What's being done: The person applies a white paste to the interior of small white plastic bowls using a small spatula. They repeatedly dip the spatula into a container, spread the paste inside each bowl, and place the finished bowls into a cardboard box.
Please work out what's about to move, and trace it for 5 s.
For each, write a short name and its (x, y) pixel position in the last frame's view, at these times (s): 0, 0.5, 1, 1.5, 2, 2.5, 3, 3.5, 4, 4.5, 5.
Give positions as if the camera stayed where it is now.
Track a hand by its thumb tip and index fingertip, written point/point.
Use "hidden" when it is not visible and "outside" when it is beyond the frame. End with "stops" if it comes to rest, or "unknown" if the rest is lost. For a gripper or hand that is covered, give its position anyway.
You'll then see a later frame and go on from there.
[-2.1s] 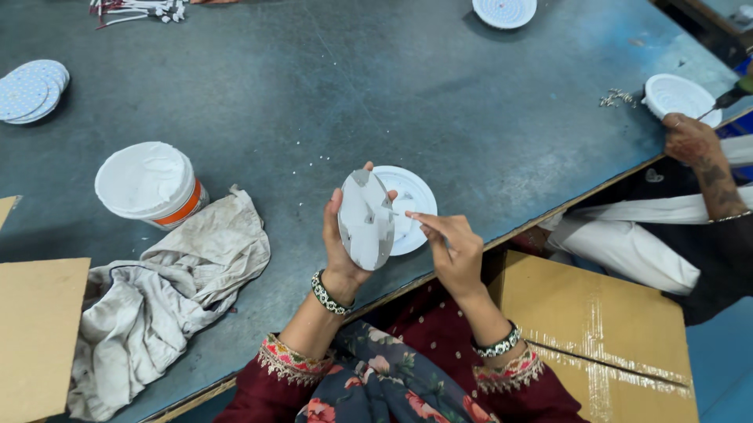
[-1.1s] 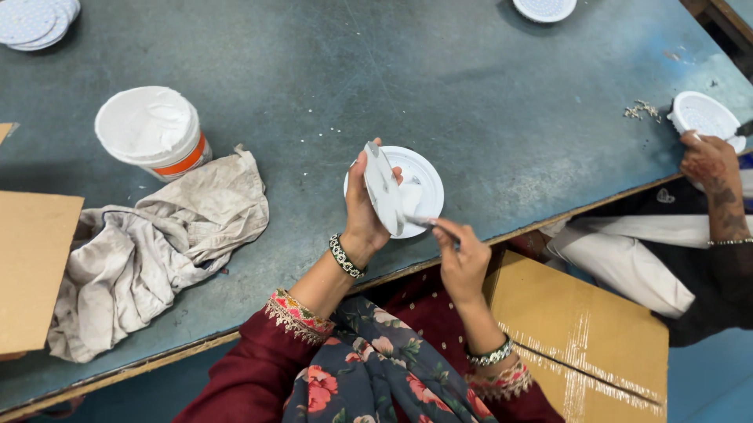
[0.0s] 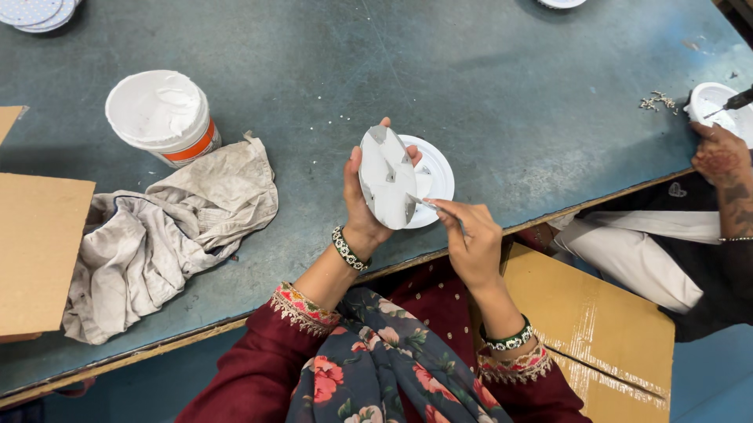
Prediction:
round LED plate: (388, 177) (407, 185) (410, 188) (405, 189) (388, 186) (386, 187) (372, 183) (422, 181) (399, 184) (435, 145) (610, 63)
white plastic bowl: (421, 182) (421, 182) (421, 182) (421, 182) (421, 182) (421, 182) (421, 182) (421, 182) (402, 187) (437, 148) (610, 62)
small flat spatula: (431, 206) (442, 182) (446, 174) (446, 188) (414, 172) (423, 230) (412, 238) (496, 229) (500, 233) (553, 226) (602, 289)
left hand: (351, 152)/(387, 123) (374, 163)/(408, 129) (381, 169)/(413, 134) (376, 163)/(405, 134) (358, 155)/(400, 133) (359, 156)/(386, 134) (326, 155)/(356, 134) (438, 203)/(440, 155) (422, 230)/(451, 215) (449, 197)/(476, 187) (578, 194)/(616, 154)
right hand: (441, 213)/(435, 202) (452, 184)/(450, 175) (449, 179)/(450, 168) (449, 194)/(443, 180) (433, 182)/(420, 172) (435, 239)/(425, 227) (436, 252)/(428, 240) (505, 235)/(505, 221) (508, 240)/(511, 232) (559, 236)/(567, 226) (611, 300)/(618, 290)

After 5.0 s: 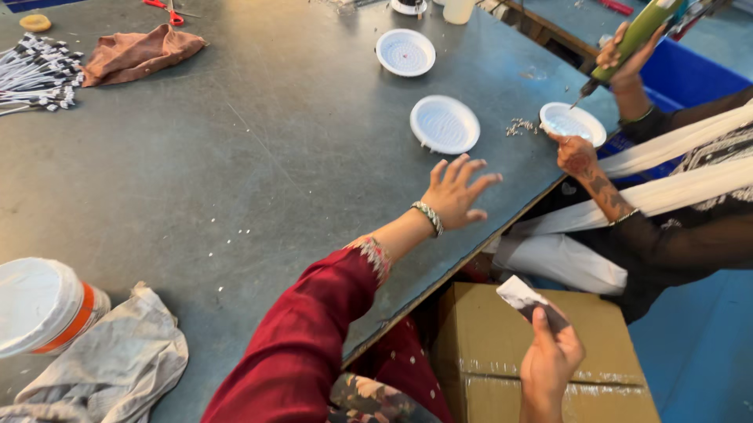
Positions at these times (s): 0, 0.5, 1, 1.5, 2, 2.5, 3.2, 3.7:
small flat spatula: (529, 303) (482, 282) (384, 269) (365, 269) (335, 259) (364, 270) (375, 294) (377, 276)
left hand: (483, 220)/(497, 179) (355, 308)/(356, 275) outside/(73, 414) outside/(52, 413) outside outside outside/(71, 410) outside
right hand: (540, 311)/(542, 299) (497, 291)/(499, 285) (399, 269)/(397, 262) (382, 269)/(374, 257) (340, 253)/(335, 245) (373, 267)/(369, 258) (392, 291)/(390, 283) (387, 274)/(384, 267)

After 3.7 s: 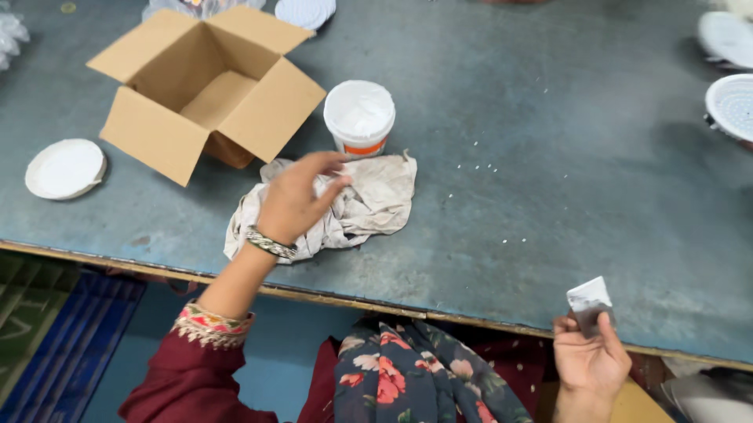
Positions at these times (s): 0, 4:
small flat spatula: (591, 305) (667, 314)
left hand: (347, 185)/(340, 163) (405, 322)/(411, 302)
right hand: (604, 313)/(607, 305) (683, 335)/(676, 328)

